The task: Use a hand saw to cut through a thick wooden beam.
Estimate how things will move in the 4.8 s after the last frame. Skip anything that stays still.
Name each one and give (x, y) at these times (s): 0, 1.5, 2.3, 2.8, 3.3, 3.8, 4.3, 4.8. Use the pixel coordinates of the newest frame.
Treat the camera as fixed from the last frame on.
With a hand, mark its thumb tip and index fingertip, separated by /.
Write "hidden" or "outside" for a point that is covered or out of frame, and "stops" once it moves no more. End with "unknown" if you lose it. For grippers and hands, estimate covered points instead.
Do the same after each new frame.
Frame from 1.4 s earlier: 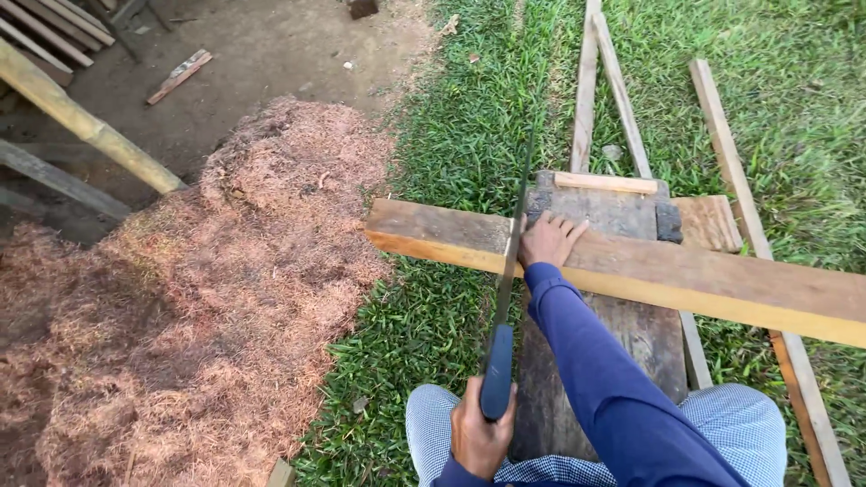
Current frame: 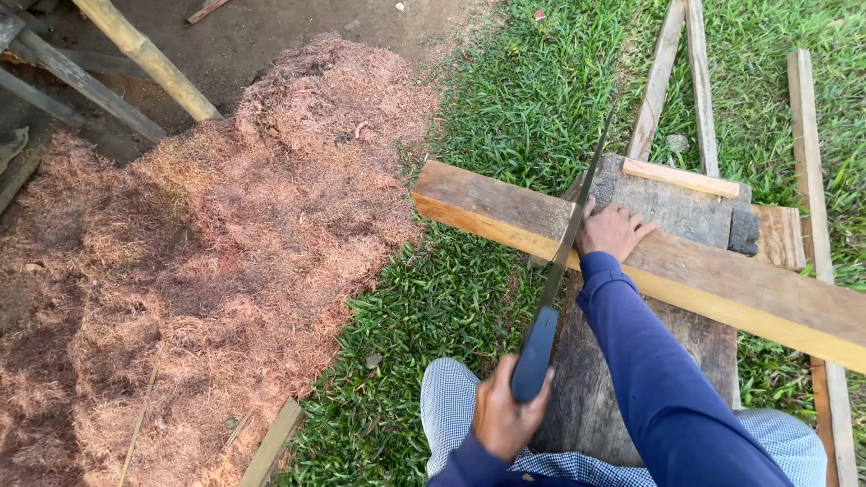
hand saw with blue handle: (553, 277) (555, 276) (550, 303) (551, 303) (574, 249) (536, 317) (589, 208) (551, 292)
thick wooden beam: (643, 262) (654, 263) (653, 264) (658, 265) (664, 267) (665, 267) (682, 266) (677, 266)
left hand: (552, 376)/(530, 368) (549, 345)/(531, 342) (546, 388)/(529, 384) (542, 387)/(525, 381) (566, 315)/(547, 318) (522, 411)/(508, 407) (586, 265)/(566, 265) (543, 382)/(525, 378)
right hand: (592, 200)/(612, 217) (592, 198)/(616, 209) (593, 199)/(617, 211) (596, 202)/(620, 212) (606, 203)/(617, 207) (620, 211)/(632, 216) stops

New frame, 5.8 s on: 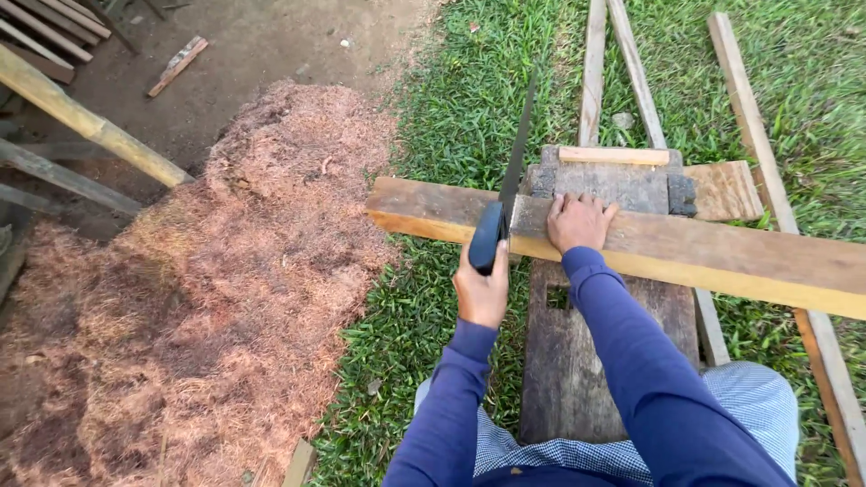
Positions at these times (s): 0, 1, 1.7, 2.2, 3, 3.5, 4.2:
hand saw with blue handle: (506, 196) (492, 295) (496, 274) (519, 189) (510, 220) (510, 191) (507, 189)
left hand: (503, 244)/(491, 241) (489, 387)/(476, 390) (487, 372)/(475, 372) (522, 243)/(505, 243) (503, 296)/(493, 298) (514, 247)/(497, 246) (501, 240)/(491, 238)

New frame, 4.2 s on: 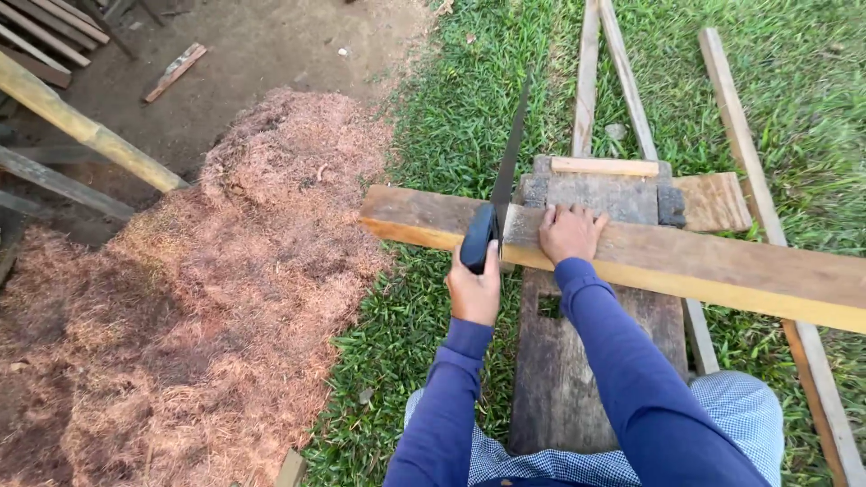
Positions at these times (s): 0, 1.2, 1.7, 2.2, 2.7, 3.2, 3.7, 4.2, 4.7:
hand saw with blue handle: (501, 193) (487, 283) (484, 289) (505, 195) (508, 207) (494, 276) (488, 292) (508, 210) (508, 195)
left hand: (494, 244)/(485, 242) (479, 380)/(464, 375) (470, 403)/(456, 396) (501, 256)/(486, 255) (513, 260)/(495, 258) (494, 362)/(476, 348) (471, 408)/(457, 401) (500, 290)/(486, 289) (498, 251)/(482, 246)

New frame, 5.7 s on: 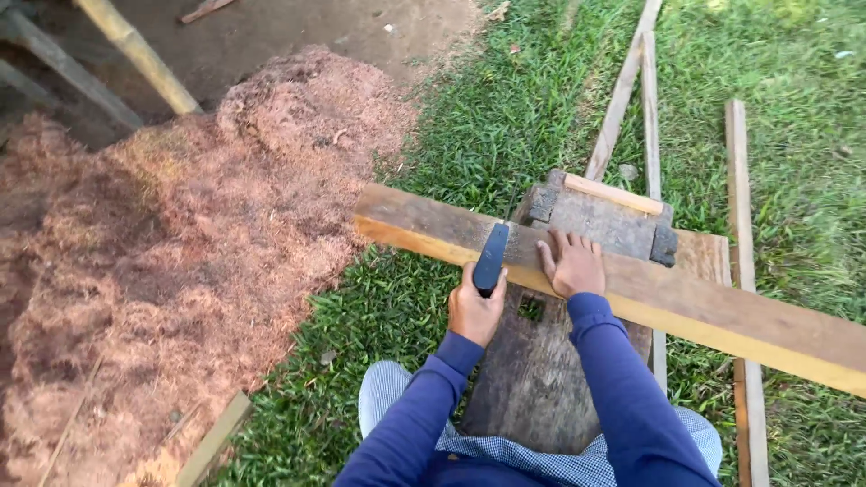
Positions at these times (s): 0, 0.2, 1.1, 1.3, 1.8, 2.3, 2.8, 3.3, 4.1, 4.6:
hand saw with blue handle: (505, 219) (492, 270) (484, 281) (504, 198) (484, 270) (477, 286) (509, 217) (523, 186) (498, 237) (516, 199)
thick wooden beam: (612, 284) (611, 281) (604, 264) (604, 267) (601, 262) (601, 262) (607, 266) (609, 270) stops
left hand: (502, 273)/(484, 272) (492, 344)/(473, 336) (486, 372)/(462, 359) (508, 245)/(485, 237) (480, 360)/(454, 342) (474, 381)/(454, 369) (504, 281)/(483, 267) (527, 239)/(502, 231) (496, 296)/(474, 288) (518, 245)/(491, 236)
right hand: (536, 248)/(547, 229) (546, 239)/(551, 227) (551, 227)/(556, 217) (550, 226)/(556, 217) (546, 225)/(552, 217) (551, 226)/(556, 217) stops

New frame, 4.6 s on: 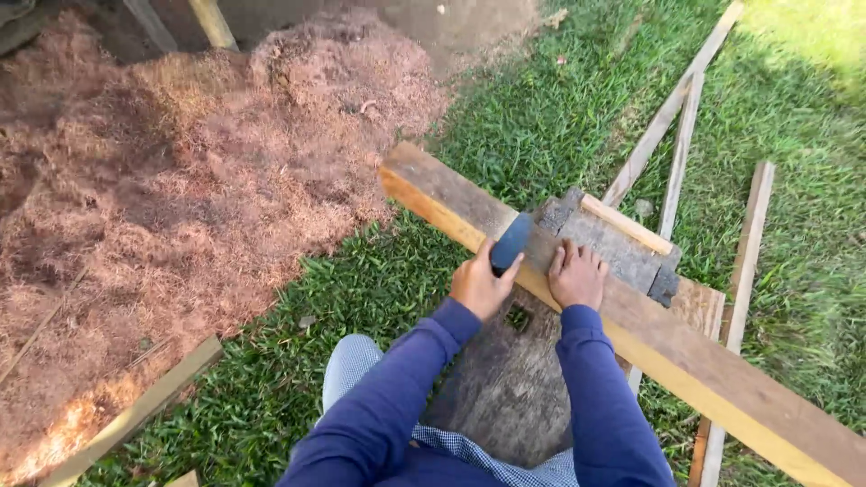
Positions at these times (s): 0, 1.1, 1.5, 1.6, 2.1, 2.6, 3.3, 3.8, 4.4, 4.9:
hand saw with blue handle: (528, 212) (466, 296) (526, 231) (473, 292) (506, 240) (503, 241) (493, 251) (515, 230) (505, 259) (453, 318)
left hand: (519, 258)/(495, 242) (436, 385)/(421, 375) (494, 311)/(476, 289) (442, 376)/(426, 366) (486, 291)/(469, 282) (482, 290)/(465, 282) (473, 300)/(455, 296) (483, 297)/(476, 292) (481, 321)/(470, 320) (397, 417)/(388, 387)
right hand: (561, 246)/(568, 238) (560, 252)/(567, 242) (565, 249)/(570, 240) (564, 251)/(569, 243) (563, 250)/(568, 243) (566, 248)/(571, 240) (565, 253)/(570, 248) (531, 296)/(580, 234) (545, 293)/(581, 241) (546, 294)/(579, 242)

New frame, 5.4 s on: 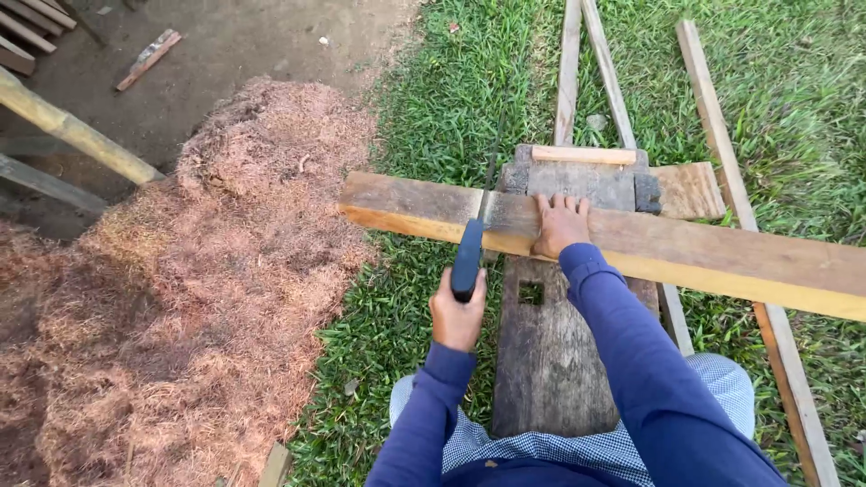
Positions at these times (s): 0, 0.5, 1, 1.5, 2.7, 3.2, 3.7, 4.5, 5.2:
hand saw with blue handle: (480, 211) (474, 234) (457, 300) (478, 213) (469, 243) (462, 325) (477, 199) (477, 200) (478, 221)
thick wooden beam: (605, 241) (603, 242) (604, 242) (605, 248) (596, 243) (599, 244) (598, 246) (606, 228) (598, 223)
left hand: (483, 273)/(468, 273) (464, 322)/(456, 318) (438, 414)/(425, 401) (467, 291)/(459, 287) (467, 318)/(459, 319) (461, 412)/(447, 407) (474, 261)/(462, 261) (482, 263)/(471, 268) (484, 294)/(474, 292)
right hand: (533, 251)/(536, 195) (532, 254)/(536, 196) (533, 253)/(539, 198) (531, 257)/(534, 198) (531, 255)/(533, 198) (532, 259)/(533, 204) (528, 258)/(531, 198) (580, 251)/(606, 187) (541, 244)/(559, 179)

